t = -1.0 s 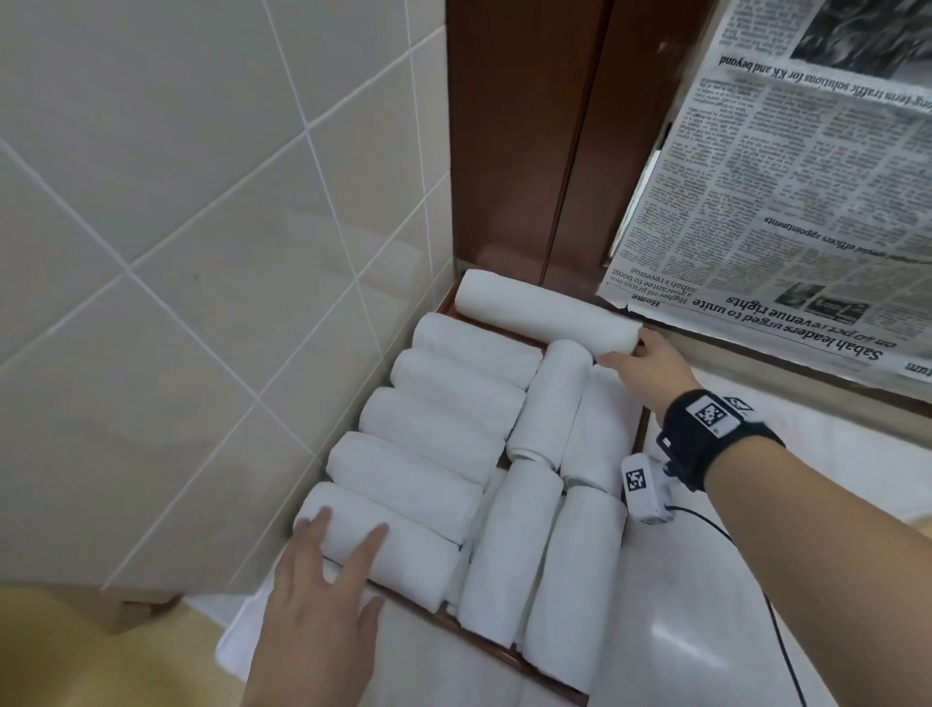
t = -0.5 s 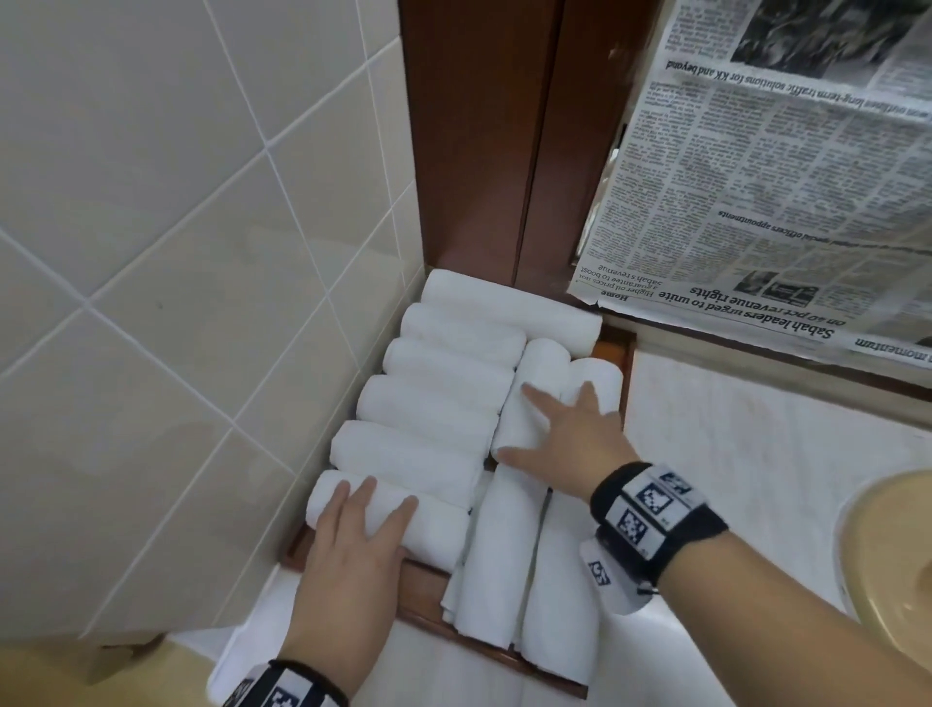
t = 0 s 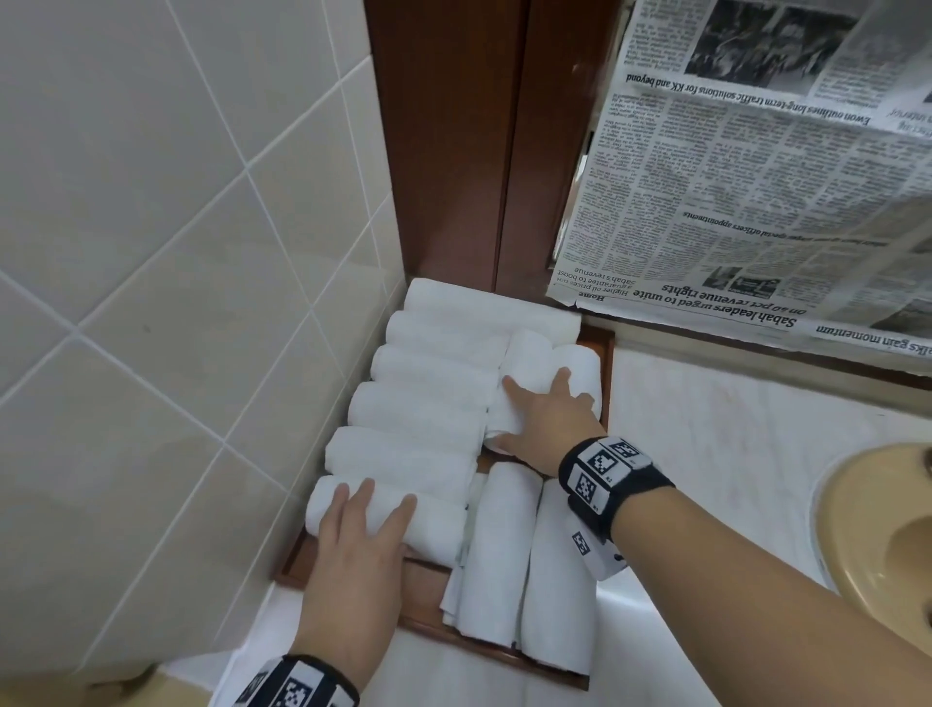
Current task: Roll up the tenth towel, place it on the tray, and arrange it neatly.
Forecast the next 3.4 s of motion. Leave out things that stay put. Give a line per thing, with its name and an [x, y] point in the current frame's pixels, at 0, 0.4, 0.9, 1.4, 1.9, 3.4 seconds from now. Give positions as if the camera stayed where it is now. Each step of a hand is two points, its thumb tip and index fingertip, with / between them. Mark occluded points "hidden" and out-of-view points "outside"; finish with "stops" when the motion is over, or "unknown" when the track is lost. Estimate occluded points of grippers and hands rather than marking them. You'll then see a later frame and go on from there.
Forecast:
rolled white towel: [498, 552] [498, 552] [499, 535] [491, 523] stops
rolled white towel: [559, 576] [559, 576] [557, 559] [547, 539] stops
left hand: [384, 568]/[401, 509] [406, 580]/[409, 515] [480, 635]/[501, 564] [491, 627]/[485, 525] [472, 574]/[436, 482] [447, 527]/[417, 455]
right hand: [489, 437]/[508, 376] [552, 474]/[587, 423] [539, 553]/[589, 513] [530, 533]/[568, 498] [570, 393]/[596, 389] [525, 516]/[559, 505]

